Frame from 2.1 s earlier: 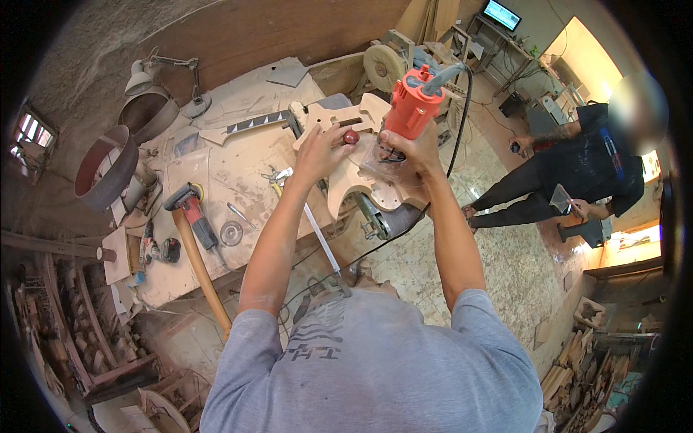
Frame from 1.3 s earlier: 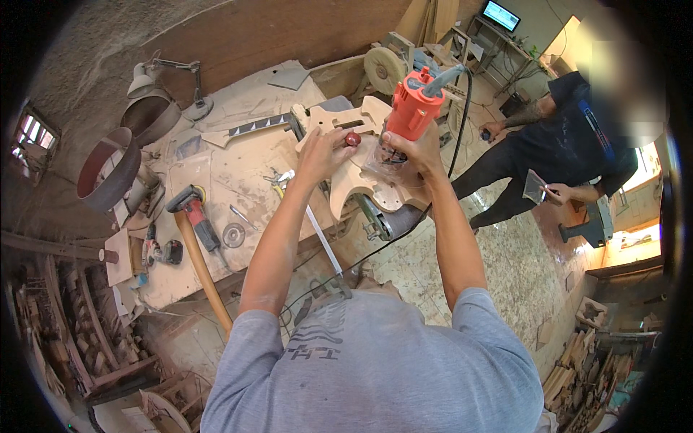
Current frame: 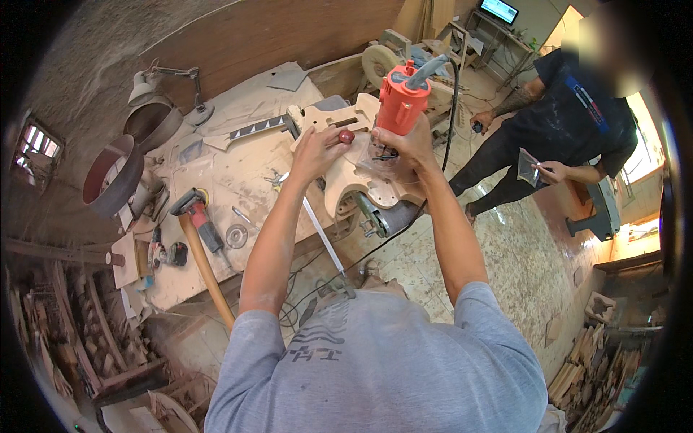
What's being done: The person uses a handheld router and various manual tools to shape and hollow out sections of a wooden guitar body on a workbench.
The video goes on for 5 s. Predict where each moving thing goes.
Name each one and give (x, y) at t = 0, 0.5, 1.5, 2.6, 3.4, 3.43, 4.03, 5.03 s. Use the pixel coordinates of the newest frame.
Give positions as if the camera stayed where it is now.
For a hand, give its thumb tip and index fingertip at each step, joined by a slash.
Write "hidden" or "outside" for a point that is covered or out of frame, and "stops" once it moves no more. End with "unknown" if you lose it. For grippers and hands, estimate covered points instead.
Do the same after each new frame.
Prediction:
orange handheld router: (396, 114) (395, 113) (400, 113) (379, 114) (356, 120) (356, 119) (359, 118) (363, 118)
left hand: (348, 147)/(346, 132) (348, 149)/(346, 132) (348, 146)/(345, 131) (334, 147)/(331, 133) (318, 152)/(311, 143) stops
right hand: (372, 133)/(382, 99) (372, 134)/(379, 101) (374, 133)/(386, 102) (352, 135)/(364, 99) (332, 145)/(346, 106) (332, 146)/(348, 105) (336, 144)/(343, 105) (340, 143)/(346, 111)

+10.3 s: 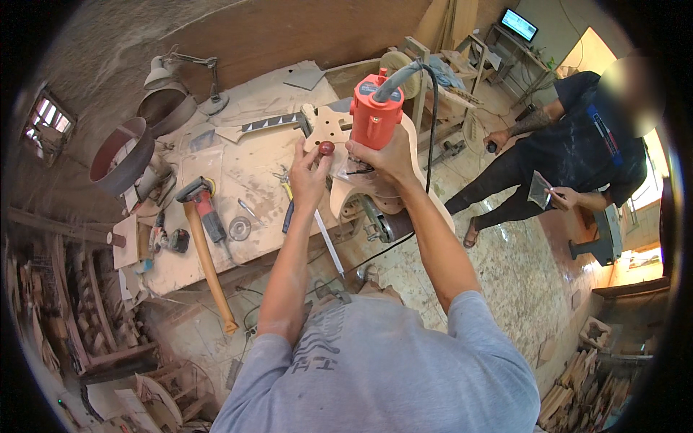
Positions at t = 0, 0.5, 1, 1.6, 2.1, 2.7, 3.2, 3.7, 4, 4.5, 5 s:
orange handheld router: (371, 123) (375, 124) (378, 125) (378, 125) (376, 122) (375, 121) (388, 120) (401, 119) (406, 119) stops
left hand: (329, 156)/(320, 142) (329, 158)/(324, 144) (330, 158)/(325, 144) (332, 156)/(327, 144) (330, 154)/(324, 143) (329, 153)/(322, 142) (342, 154)/(334, 142) (352, 154)/(343, 143) (356, 152)/(346, 141) (360, 155)/(351, 140) (361, 156)/(350, 142)
right hand: (348, 147)/(362, 111) (350, 149)/(359, 115) (351, 148)/(361, 115) (351, 147)/(362, 116) (349, 146)/(359, 113) (349, 145)/(358, 110) (361, 141)/(374, 107) (378, 140)/(386, 106) (382, 139)/(390, 105) stops

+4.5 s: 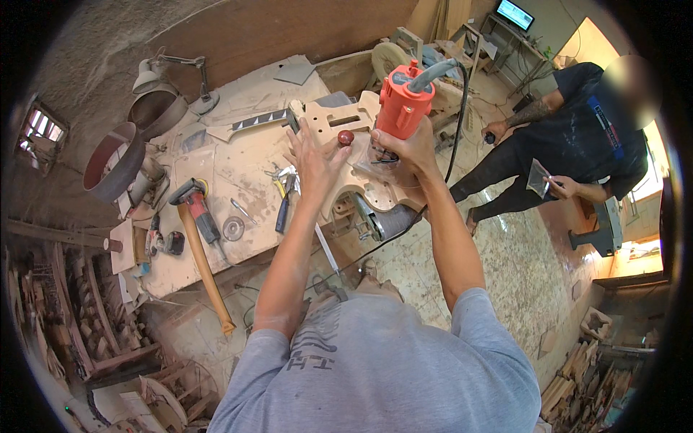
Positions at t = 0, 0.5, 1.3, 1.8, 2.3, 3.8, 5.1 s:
orange handheld router: (398, 114) (400, 116) (398, 113) (393, 114) (396, 113) (433, 137) (418, 137)
right hand: (373, 135)/(384, 100) (374, 138)/(383, 102) (371, 134)/(382, 99) (367, 135)/(379, 100) (371, 135)/(383, 99) (399, 138)/(428, 126) (382, 135)/(423, 125)

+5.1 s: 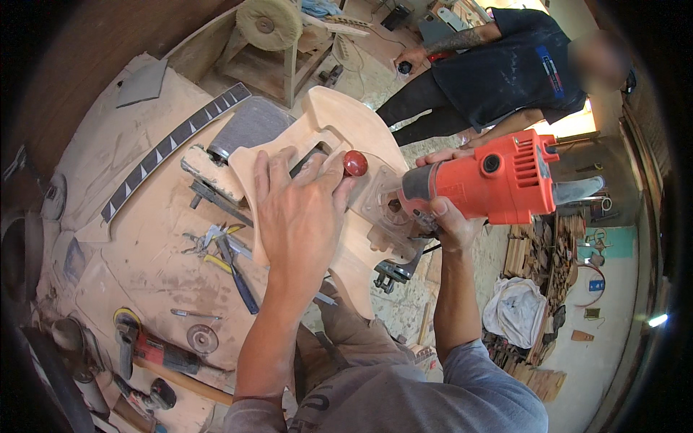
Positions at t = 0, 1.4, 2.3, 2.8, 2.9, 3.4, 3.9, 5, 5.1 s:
right hand: (430, 202)/(450, 151) (427, 204)/(446, 152) (426, 200)/(450, 146) (430, 203)/(443, 154) (427, 202)/(440, 152) (423, 197)/(439, 148) (420, 199)/(435, 149) (428, 198)/(443, 151) (428, 198)/(443, 151)

